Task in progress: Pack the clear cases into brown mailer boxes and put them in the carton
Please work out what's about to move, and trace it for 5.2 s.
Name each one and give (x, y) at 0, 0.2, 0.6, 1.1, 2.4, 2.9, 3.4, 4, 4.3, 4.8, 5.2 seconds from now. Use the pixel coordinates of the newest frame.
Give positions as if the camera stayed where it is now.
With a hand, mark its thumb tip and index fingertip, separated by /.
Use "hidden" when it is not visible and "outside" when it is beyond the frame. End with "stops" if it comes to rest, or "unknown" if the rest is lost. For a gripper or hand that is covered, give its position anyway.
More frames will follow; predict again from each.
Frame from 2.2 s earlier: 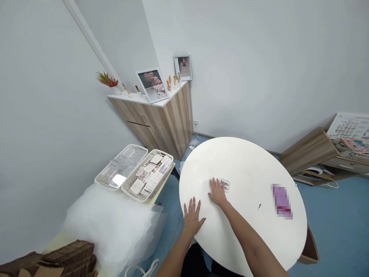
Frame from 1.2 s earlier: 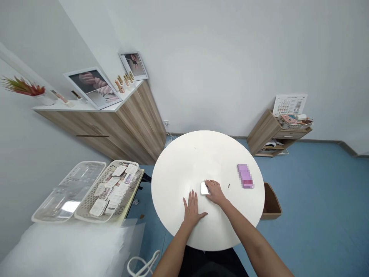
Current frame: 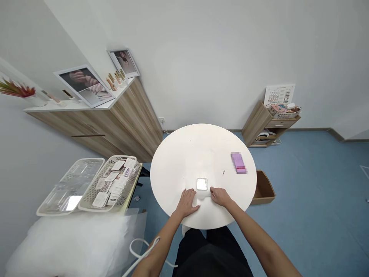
white foam wrapping sheet: (202, 192) (202, 185) (201, 178) (200, 176) (196, 183) (197, 178) (197, 180) (194, 179) (194, 175) (194, 173) (195, 178)
left hand: (197, 204)/(197, 194) (195, 195)/(196, 191) (199, 189)/(203, 186) (199, 189)/(203, 179) (195, 186)/(196, 184) (194, 179)/(195, 176) (197, 191)/(199, 179) (193, 184)/(194, 181) (190, 178)/(191, 176) (198, 189)/(198, 177) (202, 193)/(202, 182)
right hand: (214, 194)/(212, 193) (213, 185)/(211, 184) (211, 176)/(208, 175) (206, 178)/(203, 176) (204, 184)/(201, 183) (202, 179)/(201, 176) (204, 189)/(199, 181) (200, 181)/(198, 180) (199, 176)/(198, 173) (207, 177)/(210, 174) (208, 181)/(208, 182)

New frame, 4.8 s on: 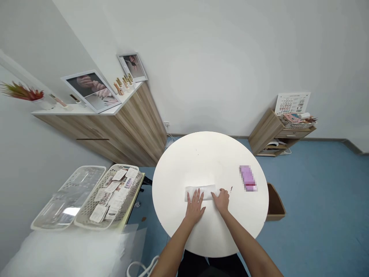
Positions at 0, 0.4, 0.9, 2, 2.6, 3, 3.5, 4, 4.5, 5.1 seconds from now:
white foam wrapping sheet: (201, 192) (202, 196) (199, 197) (202, 189) (201, 186) (200, 183) (199, 183) (200, 183) (203, 183) (203, 183)
left hand: (203, 206)/(204, 193) (207, 212)/(208, 198) (193, 210)/(194, 197) (205, 209)/(209, 199) (200, 206)/(206, 195) (198, 187)/(200, 180) (201, 200)/(204, 188) (188, 202)/(189, 192) outside outside
right hand: (213, 193)/(217, 189) (215, 198)/(214, 198) (208, 212)/(202, 200) (215, 211)/(207, 198) (209, 202)/(202, 197) (205, 185)/(202, 183) (203, 178)/(201, 176) (201, 180)/(197, 175) (123, 248)/(120, 245) outside

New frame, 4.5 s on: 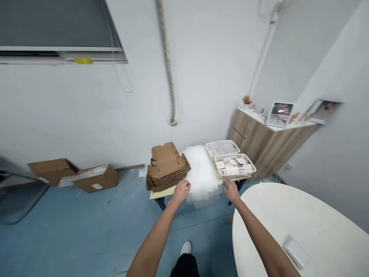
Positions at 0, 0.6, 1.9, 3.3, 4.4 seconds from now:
brown cardboard mailer box: (165, 160) (167, 163) (195, 144) (256, 230) (256, 230)
left hand: (189, 185)/(191, 187) (163, 178)/(158, 175) (177, 150)/(181, 147) (249, 243)/(255, 248) (251, 246)/(266, 230)
right hand: (224, 185)/(222, 182) (174, 175)/(173, 170) (200, 147)/(195, 146) unknown

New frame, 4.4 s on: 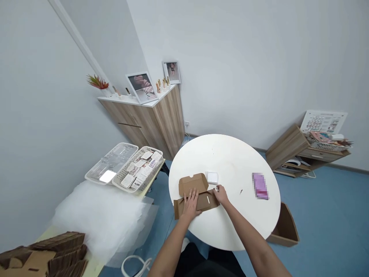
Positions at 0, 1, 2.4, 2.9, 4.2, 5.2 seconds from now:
white foam wrapping sheet: (212, 178) (212, 178) (212, 178) (212, 178) (213, 178) (215, 195)
brown cardboard mailer box: (197, 195) (197, 202) (193, 200) (195, 199) (217, 191) (217, 191)
right hand: (213, 191)/(213, 189) (208, 208)/(211, 206) (205, 216)/(198, 191) (204, 217)/(199, 191) (214, 178)/(220, 176) (219, 195)/(223, 195)

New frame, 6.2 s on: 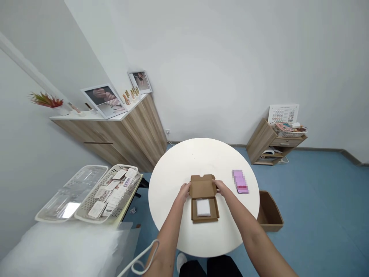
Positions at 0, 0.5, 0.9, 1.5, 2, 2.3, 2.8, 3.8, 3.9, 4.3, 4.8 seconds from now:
brown cardboard mailer box: (204, 199) (205, 206) (206, 215) (207, 217) (205, 202) (203, 198) (203, 198) (200, 203) stops
left hand: (193, 182)/(189, 181) (192, 197)/(192, 187) (194, 225)/(196, 208) (196, 228)/(195, 210) (193, 207)/(192, 199) (192, 199)/(191, 195) (193, 197)/(193, 188) (188, 202)/(191, 193) (187, 201)/(191, 194) (188, 206)/(194, 193) (189, 206)/(194, 194)
right hand: (211, 180)/(212, 182) (216, 192)/(213, 189) (222, 221)/(215, 205) unknown

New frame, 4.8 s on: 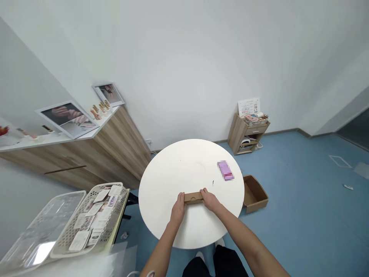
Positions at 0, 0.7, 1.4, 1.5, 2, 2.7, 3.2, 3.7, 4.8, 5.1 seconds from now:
brown cardboard mailer box: (193, 198) (262, 191) (267, 187) (259, 188) (249, 195) (252, 195) (272, 193) hidden hidden hidden
left hand: (183, 204)/(186, 193) (246, 195)/(245, 189) (257, 192)/(255, 184) (251, 196)/(249, 188) (248, 199)/(245, 192) (251, 199)/(250, 197) (275, 201)/(272, 196) (231, 262)/(231, 256) outside outside/(34, 273)
right hand: (205, 200)/(200, 193) (273, 198)/(269, 189) (273, 187)/(266, 182) (264, 189)/(259, 185) (248, 196)/(244, 194) (252, 194)/(248, 193) (275, 191)/(272, 192) (239, 209)/(234, 209) (113, 243)/(112, 244) (86, 236)/(86, 234)

